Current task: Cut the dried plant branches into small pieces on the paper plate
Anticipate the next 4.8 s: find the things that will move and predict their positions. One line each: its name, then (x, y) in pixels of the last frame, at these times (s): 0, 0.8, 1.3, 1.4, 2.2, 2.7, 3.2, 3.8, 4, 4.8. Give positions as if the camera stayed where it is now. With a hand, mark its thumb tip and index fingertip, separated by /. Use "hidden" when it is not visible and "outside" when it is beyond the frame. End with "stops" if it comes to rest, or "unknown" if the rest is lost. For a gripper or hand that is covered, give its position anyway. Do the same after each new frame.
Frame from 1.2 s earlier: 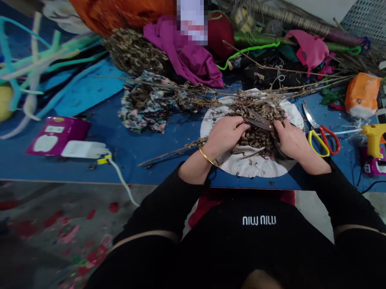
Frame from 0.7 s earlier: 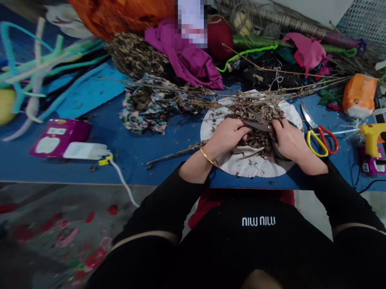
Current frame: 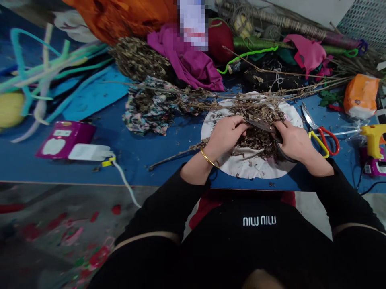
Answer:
left hand: (248, 126)/(245, 135) (251, 128)/(246, 139) (249, 128)/(244, 139) (249, 128)/(245, 139) (250, 128)/(245, 138) (246, 125)/(248, 131) (249, 128)/(251, 133) (250, 127)/(246, 135) (248, 126)/(240, 135) (246, 126)/(238, 135)

